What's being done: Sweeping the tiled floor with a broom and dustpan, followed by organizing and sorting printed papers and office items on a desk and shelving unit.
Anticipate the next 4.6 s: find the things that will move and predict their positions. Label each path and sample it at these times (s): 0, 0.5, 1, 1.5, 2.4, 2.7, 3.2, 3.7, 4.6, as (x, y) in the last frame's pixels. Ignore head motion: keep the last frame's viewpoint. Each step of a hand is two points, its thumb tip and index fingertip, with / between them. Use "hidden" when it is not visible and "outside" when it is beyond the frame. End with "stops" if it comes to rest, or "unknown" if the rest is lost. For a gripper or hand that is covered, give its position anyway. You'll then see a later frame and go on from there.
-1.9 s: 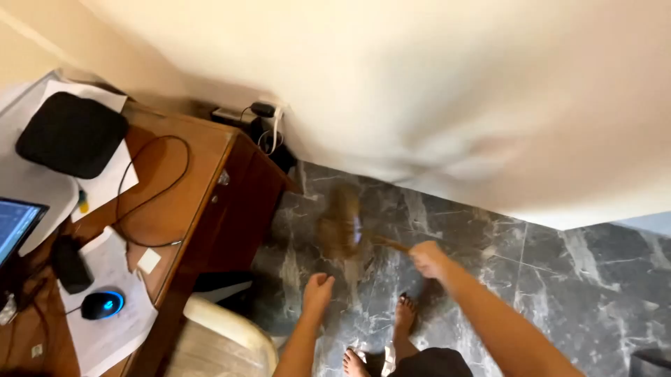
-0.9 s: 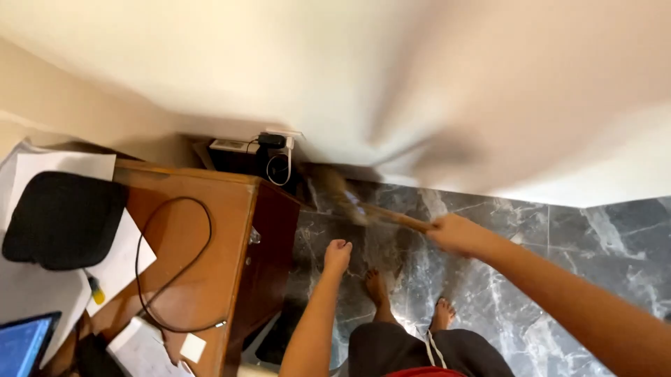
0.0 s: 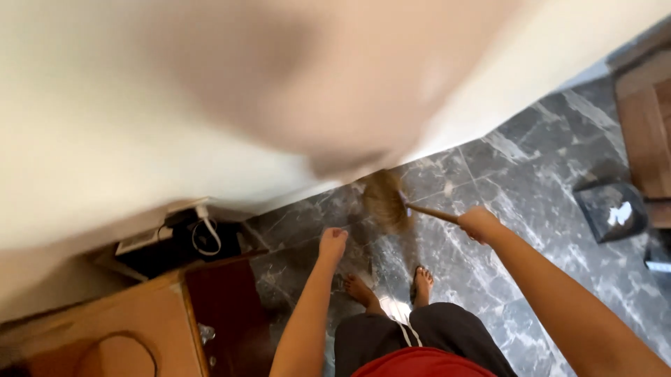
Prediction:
straw broom with wooden handle: (407, 205) (402, 192) (404, 206) (543, 191) (553, 167) (606, 192) outside (631, 131) outside
left hand: (346, 231)/(340, 230) (420, 215)/(425, 238) (420, 217)/(417, 223) (478, 150)/(475, 140) (583, 104)/(589, 91) (595, 106)/(604, 94) outside outside outside
right hand: (461, 224)/(467, 233) (462, 232)/(462, 239) (445, 221)/(450, 225) (566, 233)/(569, 239) (557, 214)/(557, 219) (607, 227)/(606, 232) (653, 131)/(651, 135) (619, 176)/(616, 181) outside

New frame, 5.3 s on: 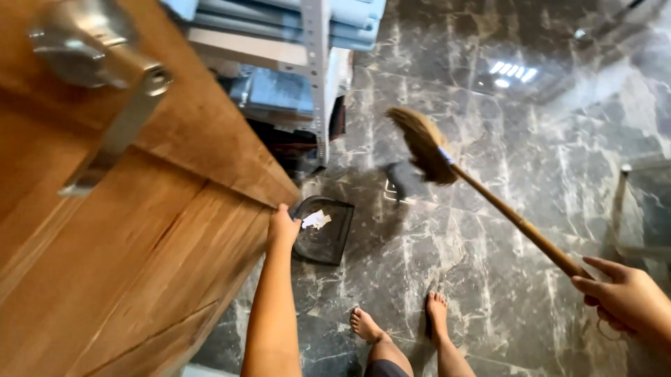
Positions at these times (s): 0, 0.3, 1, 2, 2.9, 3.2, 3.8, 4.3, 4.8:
straw broom with wooden handle: (451, 162) (527, 171) (446, 215) (433, 230) (625, 204) (536, 181) (557, 142) outside outside
black long-handled dustpan: (319, 227) (325, 223) (335, 217) (358, 213) (449, 178) (464, 165) (452, 163) (500, 131) (544, 77)
left hand: (300, 219)/(285, 205) (303, 216)/(295, 212) (314, 215)/(305, 211) (332, 200)/(323, 200) (411, 172)/(399, 170) (426, 165)/(412, 163) (428, 154)/(414, 156) (478, 103)/(464, 106) (527, 42)/(512, 44)
right hand: (574, 283)/(581, 260) (545, 245)/(547, 246) (532, 296)/(521, 285) (465, 280)/(468, 287) (609, 246)/(610, 251) (542, 234)/(542, 236) (620, 188)/(611, 186) outside outside

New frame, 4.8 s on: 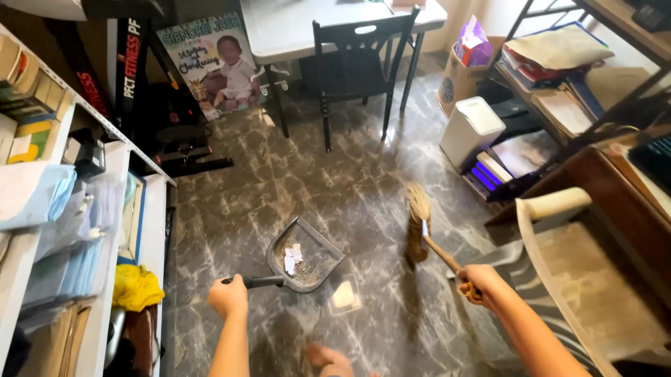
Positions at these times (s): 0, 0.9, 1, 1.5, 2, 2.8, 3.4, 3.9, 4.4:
straw broom with wooden handle: (426, 235) (375, 103) (362, 106) (244, 113) (214, 115) (148, 255) (120, 216) (120, 360) outside
black long-handled dustpan: (301, 257) (277, 156) (271, 151) (219, 186) (178, 219) (186, 323) outside outside outside
left hand: (237, 276)/(229, 280) (230, 177)/(226, 183) (223, 177)/(221, 183) (184, 224)/(181, 234) (166, 274)/(168, 284) outside outside outside outside
right hand: (459, 273)/(462, 276) (384, 130)/(387, 133) (368, 133)/(369, 135) (288, 99)/(290, 102) (239, 130)/(239, 129) (179, 192)/(182, 198) (154, 223)/(154, 221) (180, 333)/(183, 327) (137, 308)/(142, 306)

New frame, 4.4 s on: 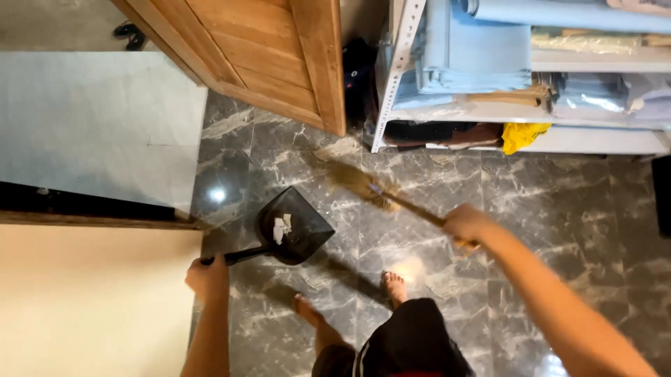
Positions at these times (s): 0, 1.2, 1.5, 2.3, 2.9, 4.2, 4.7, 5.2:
straw broom with wooden handle: (380, 192) (403, 190) (370, 230) (290, 176) (323, 245) (297, 199) (297, 169) (304, 179)
black long-handled dustpan: (289, 227) (263, 172) (267, 149) (260, 120) (263, 117) (269, 118) (268, 111) (274, 110)
left hand: (218, 253)/(211, 258) (224, 157)/(219, 155) (235, 125)/(231, 123) (245, 91)/(242, 89) (244, 77)/(242, 77) (256, 66)/(256, 64) stops
right hand: (442, 229)/(442, 229) (417, 266)/(421, 261) (359, 275)/(359, 281) (244, 238)/(261, 239) (281, 249)/(279, 254) (242, 200)/(251, 201) (237, 193)/(248, 200) (245, 200)/(258, 210)

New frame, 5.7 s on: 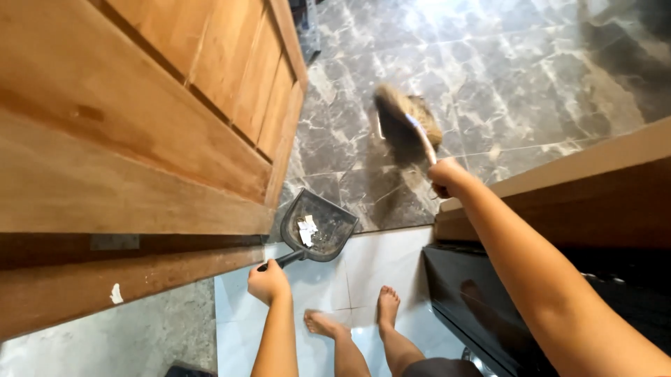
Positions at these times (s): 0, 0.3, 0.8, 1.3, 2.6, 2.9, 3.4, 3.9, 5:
straw broom with wooden handle: (415, 126) (365, 150) (381, 64) (348, 143) (353, 123) (351, 132) (317, 197) (304, 91) (243, 108)
black long-handled dustpan: (315, 228) (301, 230) (303, 220) (303, 220) (304, 223) (294, 221) (286, 214) (286, 206) (255, 169)
left hand: (269, 259)/(267, 265) (265, 257)/(262, 262) (269, 258)/(266, 264) (267, 260)/(265, 266) (292, 245)/(294, 253) (281, 237)/(283, 245) (279, 229)/(282, 239) (278, 221)/(281, 231) (231, 204)/(227, 210)
right hand: (429, 176)/(428, 174) (417, 198)/(417, 193) (418, 127)/(420, 123) (430, 206)/(414, 196) (399, 168)/(396, 167) (400, 190)/(393, 183) (433, 246)/(426, 226) (377, 148)/(377, 140) (381, 165)/(369, 150)

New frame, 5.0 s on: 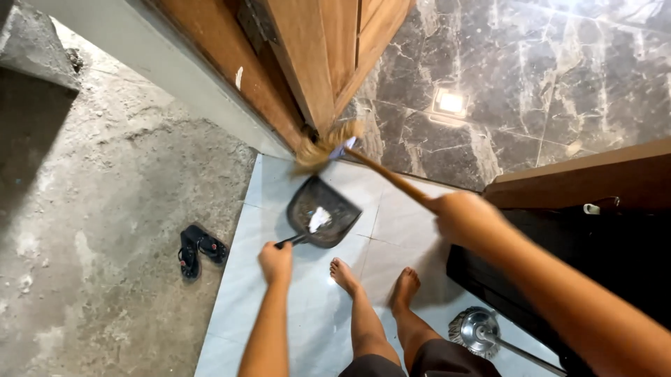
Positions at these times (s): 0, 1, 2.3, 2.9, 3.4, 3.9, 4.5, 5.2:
straw broom with wooden handle: (346, 150) (423, 236) (328, 263) (324, 244) (327, 269) (327, 269) hidden hidden
black long-handled dustpan: (320, 215) (308, 246) (305, 277) (304, 262) (304, 262) (304, 262) hidden hidden
left hand: (286, 242)/(279, 248) (292, 245)/(282, 245) (308, 274)/(311, 268) (311, 240)/(305, 218) (350, 271)/(340, 235) (577, 220)/(542, 148) outside outside
right hand: (442, 224)/(431, 211) (437, 307)/(435, 308) (350, 214)/(354, 218) (329, 187)/(336, 158) (402, 267)/(427, 229) outside unknown

